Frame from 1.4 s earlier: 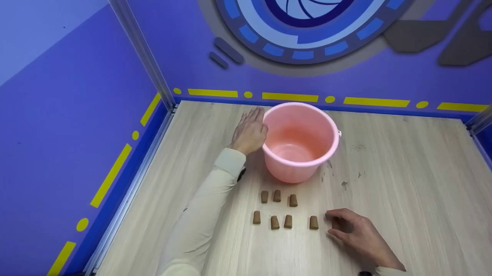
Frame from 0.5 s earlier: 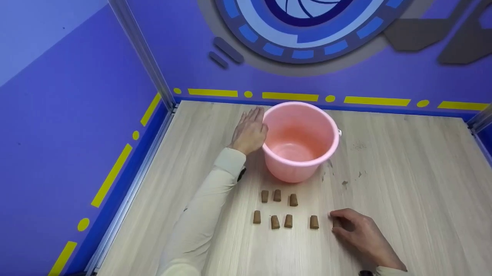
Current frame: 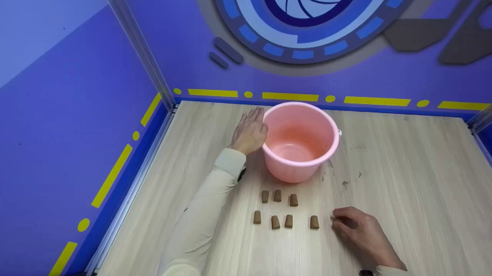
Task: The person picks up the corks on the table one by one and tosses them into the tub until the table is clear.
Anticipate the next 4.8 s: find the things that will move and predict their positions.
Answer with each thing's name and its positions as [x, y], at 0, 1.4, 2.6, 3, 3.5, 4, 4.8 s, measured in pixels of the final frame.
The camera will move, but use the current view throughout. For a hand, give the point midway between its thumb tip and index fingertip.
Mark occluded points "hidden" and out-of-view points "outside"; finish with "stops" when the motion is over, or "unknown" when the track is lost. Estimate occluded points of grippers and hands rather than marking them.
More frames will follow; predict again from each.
brown cork: [337, 219] [339, 189] [342, 162] [337, 156] [329, 151] [325, 150] [321, 148]
right hand: [334, 221] [338, 192] [341, 165] [337, 158] [329, 154] [324, 152] [321, 151]

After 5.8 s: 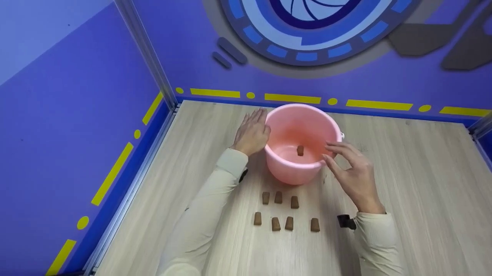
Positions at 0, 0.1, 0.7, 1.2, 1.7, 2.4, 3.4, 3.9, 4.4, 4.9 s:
right hand: [326, 156] [327, 157] [333, 168] [332, 182] [323, 197] [319, 211] [315, 225] stops

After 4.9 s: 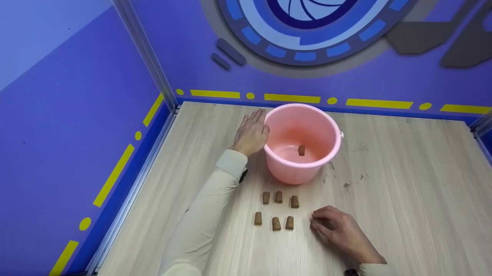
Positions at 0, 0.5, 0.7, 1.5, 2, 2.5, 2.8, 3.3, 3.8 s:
brown cork: [316, 220] [316, 216] [317, 212] [324, 190] [329, 180] [330, 173] [331, 167] [329, 161] [325, 156]
right hand: [314, 224] [315, 219] [316, 216] [325, 193] [330, 183] [332, 176] [332, 171] [330, 164] [325, 159]

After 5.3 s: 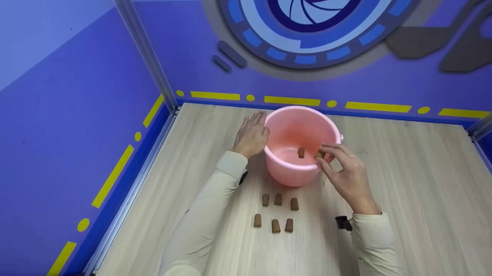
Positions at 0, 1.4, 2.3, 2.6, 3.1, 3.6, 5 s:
brown cork: [320, 155] hidden [311, 163] stops
right hand: [320, 158] [320, 157] [323, 158] [325, 161] [326, 168] [325, 178] [306, 196]

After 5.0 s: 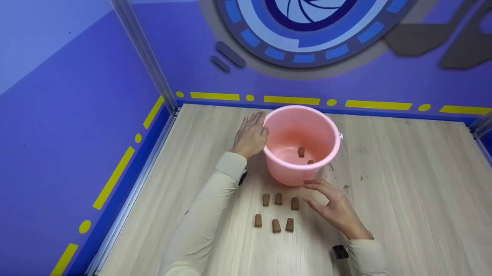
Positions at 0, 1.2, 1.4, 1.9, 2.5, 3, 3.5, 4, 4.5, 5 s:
brown cork: [295, 204] [295, 204] [295, 204] [295, 204] [295, 204] [295, 205] [295, 205] [295, 204] [298, 201] [302, 196]
right hand: [306, 196] [296, 203] [296, 204] [294, 206] [294, 208] [294, 209] [294, 211] [295, 209] [298, 205] [300, 201]

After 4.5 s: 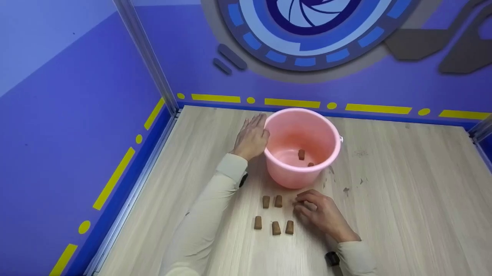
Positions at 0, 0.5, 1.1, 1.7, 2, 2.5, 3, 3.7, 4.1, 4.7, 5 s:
brown cork: [298, 203] [302, 199] [304, 196] [305, 193] [306, 190] [309, 183] [309, 173] [310, 164] [310, 160] [309, 157] hidden
right hand: [298, 207] [301, 203] [302, 200] [304, 197] [304, 195] [307, 187] [308, 176] [309, 166] [309, 163] stops

